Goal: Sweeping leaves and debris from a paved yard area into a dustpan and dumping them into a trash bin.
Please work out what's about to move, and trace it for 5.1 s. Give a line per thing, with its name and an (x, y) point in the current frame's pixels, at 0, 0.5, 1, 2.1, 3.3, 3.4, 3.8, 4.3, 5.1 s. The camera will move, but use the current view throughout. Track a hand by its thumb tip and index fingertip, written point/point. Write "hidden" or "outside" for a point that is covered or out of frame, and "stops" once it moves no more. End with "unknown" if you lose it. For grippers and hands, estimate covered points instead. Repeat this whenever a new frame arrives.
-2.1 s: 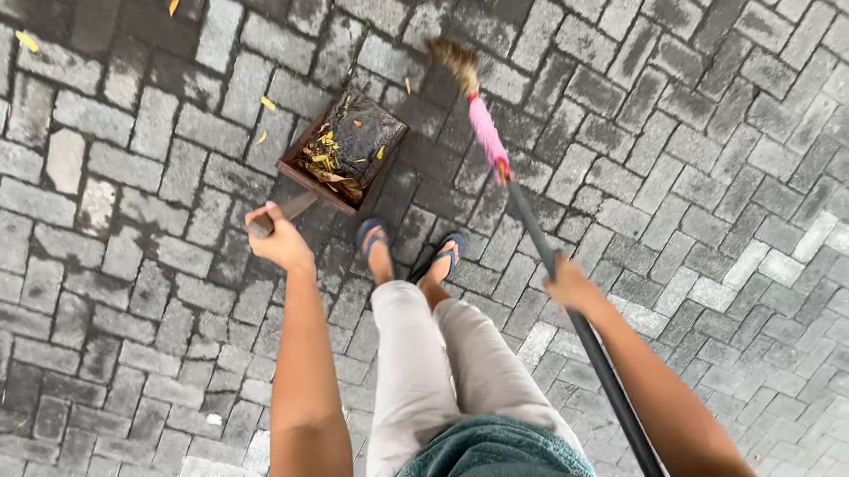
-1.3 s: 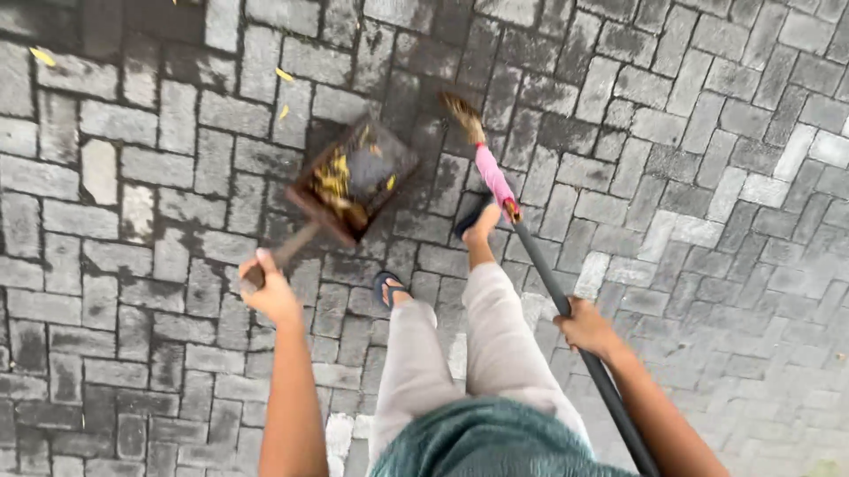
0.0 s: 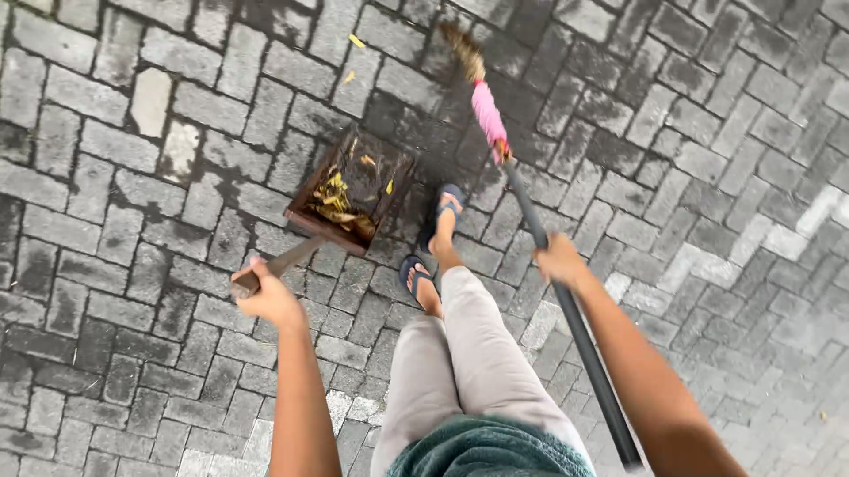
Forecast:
brown long-handled dustpan: (349, 195) (294, 113) (295, 110) outside outside outside outside outside outside
broom with pink wrap and dark handle: (533, 223) (487, 169) (476, 195) (377, 11) outside outside outside (296, 10) outside
left hand: (254, 258)/(259, 266) (211, 183)/(217, 189) (217, 193)/(223, 202) (37, 87)/(52, 96) outside outside outside outside outside
right hand: (537, 254)/(539, 258) (535, 220)/(528, 212) (516, 236)/(515, 228) (382, 47)/(390, 53) outside outside (279, 14)/(293, 16) (300, 49)/(317, 51) outside

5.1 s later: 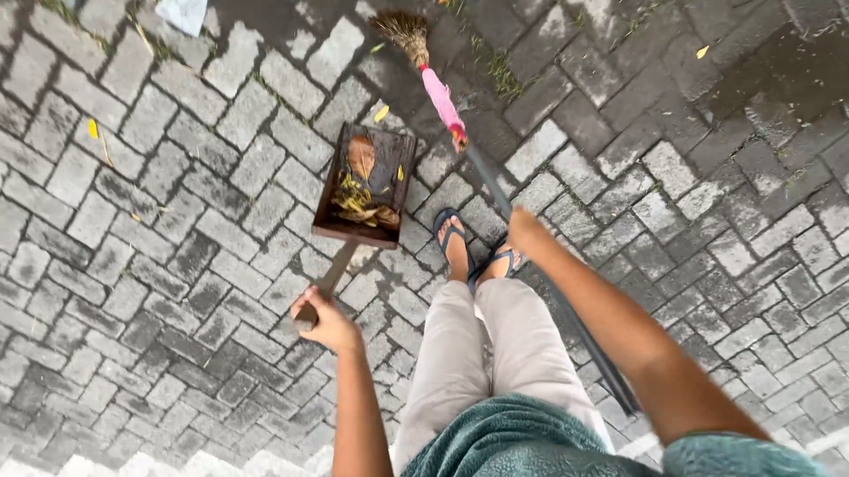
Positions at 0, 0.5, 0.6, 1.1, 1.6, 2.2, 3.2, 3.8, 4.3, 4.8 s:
brown long-handled dustpan: (363, 192) (359, 187) (359, 189) (369, 153) (409, 17) outside (356, 34) (382, 103) (538, 32) outside
broom with pink wrap and dark handle: (497, 195) (534, 234) (510, 231) (567, 213) (629, 123) (552, 168) (506, 224) (560, 289) (704, 270) outside
left hand: (310, 291)/(312, 295) (297, 296)/(300, 304) (299, 304)/(302, 310) (287, 268)/(287, 276) (320, 111)/(324, 128) (330, 54)/(331, 70) (250, 83)/(251, 97) (274, 86)/(273, 101) outside/(421, 12) outside
right hand: (516, 233)/(520, 215) (552, 277)/(553, 266) (516, 279)/(532, 266) (586, 267)/(595, 247) (634, 156)/(641, 149) (576, 211)/(580, 197) (500, 269)/(508, 277) (539, 356)/(548, 355) (697, 266)/(686, 266) outside

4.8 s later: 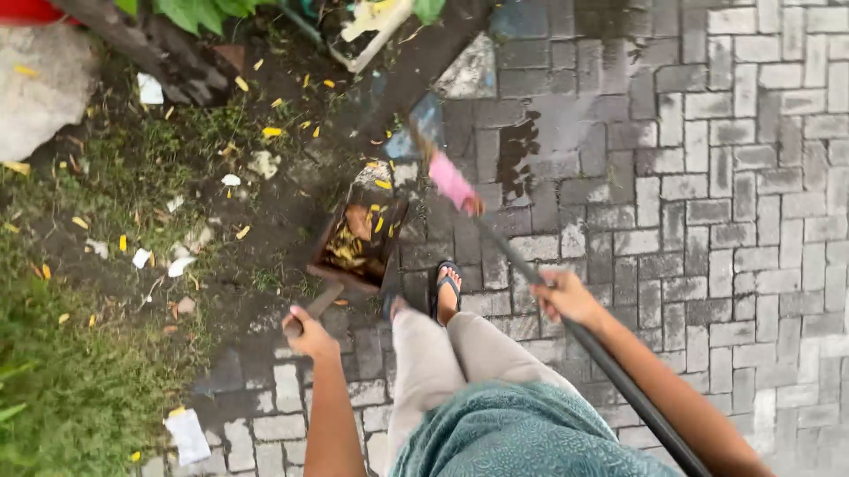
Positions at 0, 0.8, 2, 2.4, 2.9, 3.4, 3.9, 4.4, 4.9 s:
brown long-handled dustpan: (356, 241) (305, 182) (235, 211) (239, 212) (248, 211) (263, 209) (264, 199) (286, 191) (279, 183)
broom with pink wrap and dark handle: (533, 276) (487, 149) (349, 225) (296, 209) (382, 236) (383, 242) (379, 254) (455, 229) (414, 303)
left hand: (291, 305)/(297, 309) (263, 251)/(267, 258) (183, 315)/(183, 318) (187, 311)/(183, 315) (185, 307)/(188, 311) (153, 302)/(159, 309) (162, 281)/(164, 285) (188, 253)/(184, 259) (213, 239)/(214, 248)
right hand: (532, 288)/(524, 284) (512, 182)/(503, 151) (346, 227)/(350, 225) (284, 206)/(287, 198) (373, 242)/(381, 245) (374, 241)/(380, 236) (380, 257)/(381, 256) (448, 241)/(459, 242) (427, 351)/(436, 340)

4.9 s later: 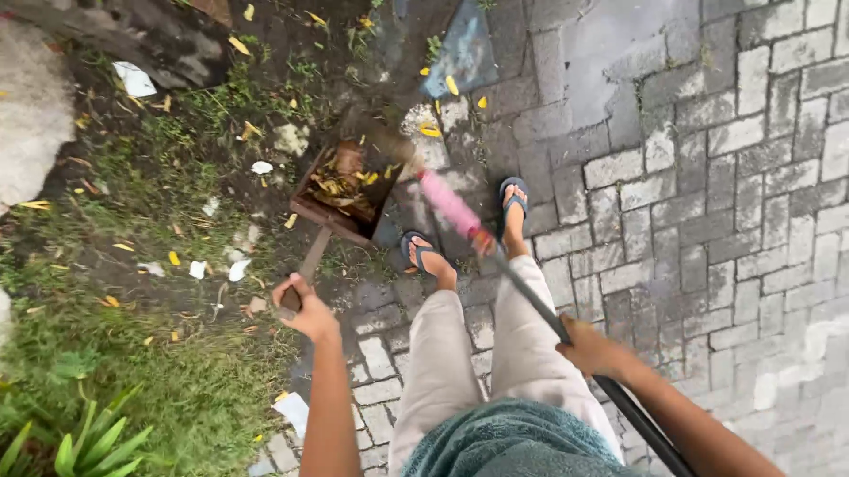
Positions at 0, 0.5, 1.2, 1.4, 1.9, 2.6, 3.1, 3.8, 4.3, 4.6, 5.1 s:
brown long-handled dustpan: (345, 188) (364, 204) (357, 196) (363, 194) (360, 205) (357, 254) (349, 258) (284, 376) (256, 387) (206, 371) (166, 270)
broom with pink wrap and dark handle: (524, 289) (515, 322) (510, 324) (530, 322) (498, 326) (539, 324) (475, 385) (383, 462) (361, 467) (387, 406) (323, 208)
left hand: (295, 276)/(297, 284) (294, 288)/(297, 295) (286, 285)/(284, 291) (272, 282)/(271, 289) (270, 282)/(267, 288) (259, 320)/(256, 326) (252, 328)/(254, 334) (245, 414)/(244, 415) (228, 412)/(226, 415) (136, 425)/(141, 431) (84, 385)/(97, 385)
right hand: (556, 343)/(560, 326) (546, 362)/(541, 353) (514, 354)/(524, 345) (548, 369)/(554, 358) (503, 357)/(502, 349) (520, 341)/(526, 344) (486, 467)/(486, 454) outside outside (384, 452)/(399, 440) (319, 225)/(321, 191)

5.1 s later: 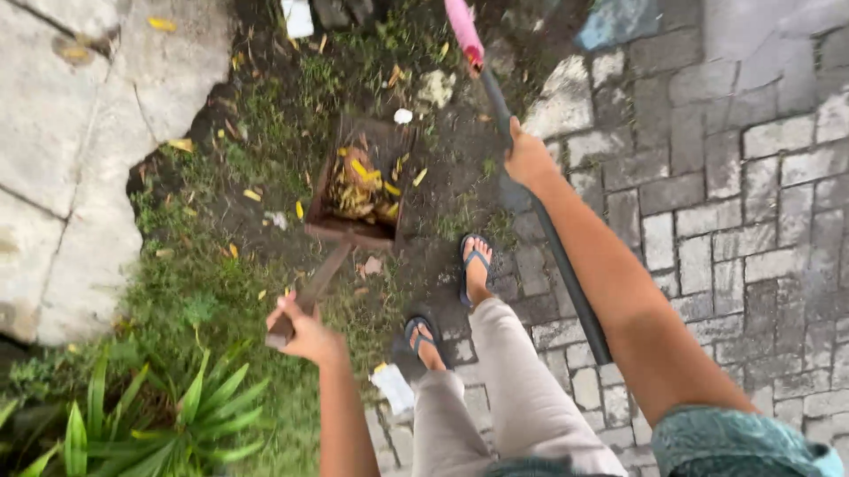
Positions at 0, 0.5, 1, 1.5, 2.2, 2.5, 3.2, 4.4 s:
brown long-handled dustpan: (361, 189) (361, 179) (366, 182) (361, 200) (344, 247) (334, 249) (290, 315) outside
broom with pink wrap and dark handle: (515, 139) (548, 291) (545, 279) (597, 251) (518, 300) (499, 349) (473, 377) (518, 431)
left hand: (281, 302)/(288, 306) (294, 286)/(293, 299) (301, 283)/(303, 294) (263, 311)/(266, 320) (304, 319)/(299, 321) (323, 317)/(313, 318) (289, 369)/(283, 374) outside
right hand: (508, 157)/(515, 120) (588, 347)/(573, 299) (555, 316)/(555, 265) (598, 287)/(613, 278) (519, 342)/(531, 327) (485, 377)/(504, 364) (498, 418)/(494, 392) (581, 474)/(578, 459)

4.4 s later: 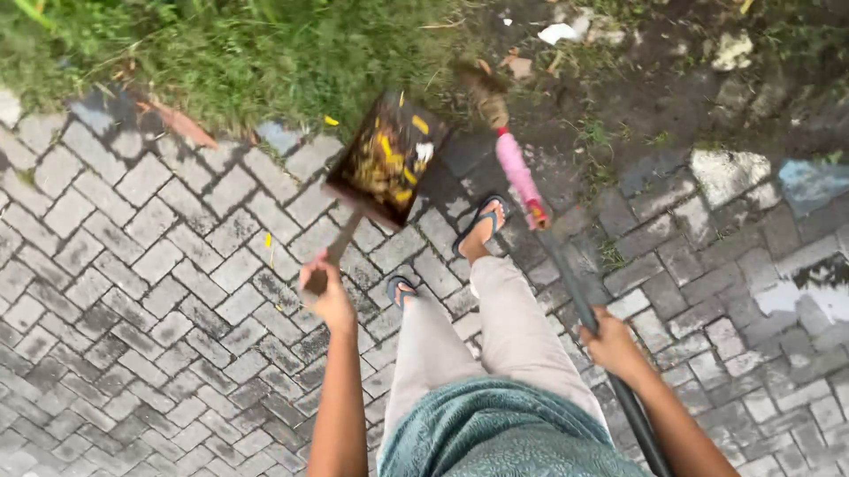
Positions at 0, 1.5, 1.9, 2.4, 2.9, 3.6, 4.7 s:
brown long-handled dustpan: (385, 164) (278, 310) (263, 309) (243, 309) (239, 318) (245, 318) (272, 389)
broom with pink wrap and dark handle: (561, 265) (431, 348) (421, 293) (273, 208) (291, 198) (326, 223) (273, 296)
left hand: (327, 261)/(329, 267) (266, 382)/(266, 389) (276, 387)/(271, 395) (281, 400)/(279, 410) (293, 380)/(291, 384) (300, 380)/(308, 377) (333, 463)/(341, 458)
right hand: (579, 330)/(581, 322) (446, 368)/(437, 345) (415, 301)/(413, 277) (267, 216)/(256, 191) (319, 203)/(292, 189) (349, 231)/(327, 214) (299, 300)/(273, 285)

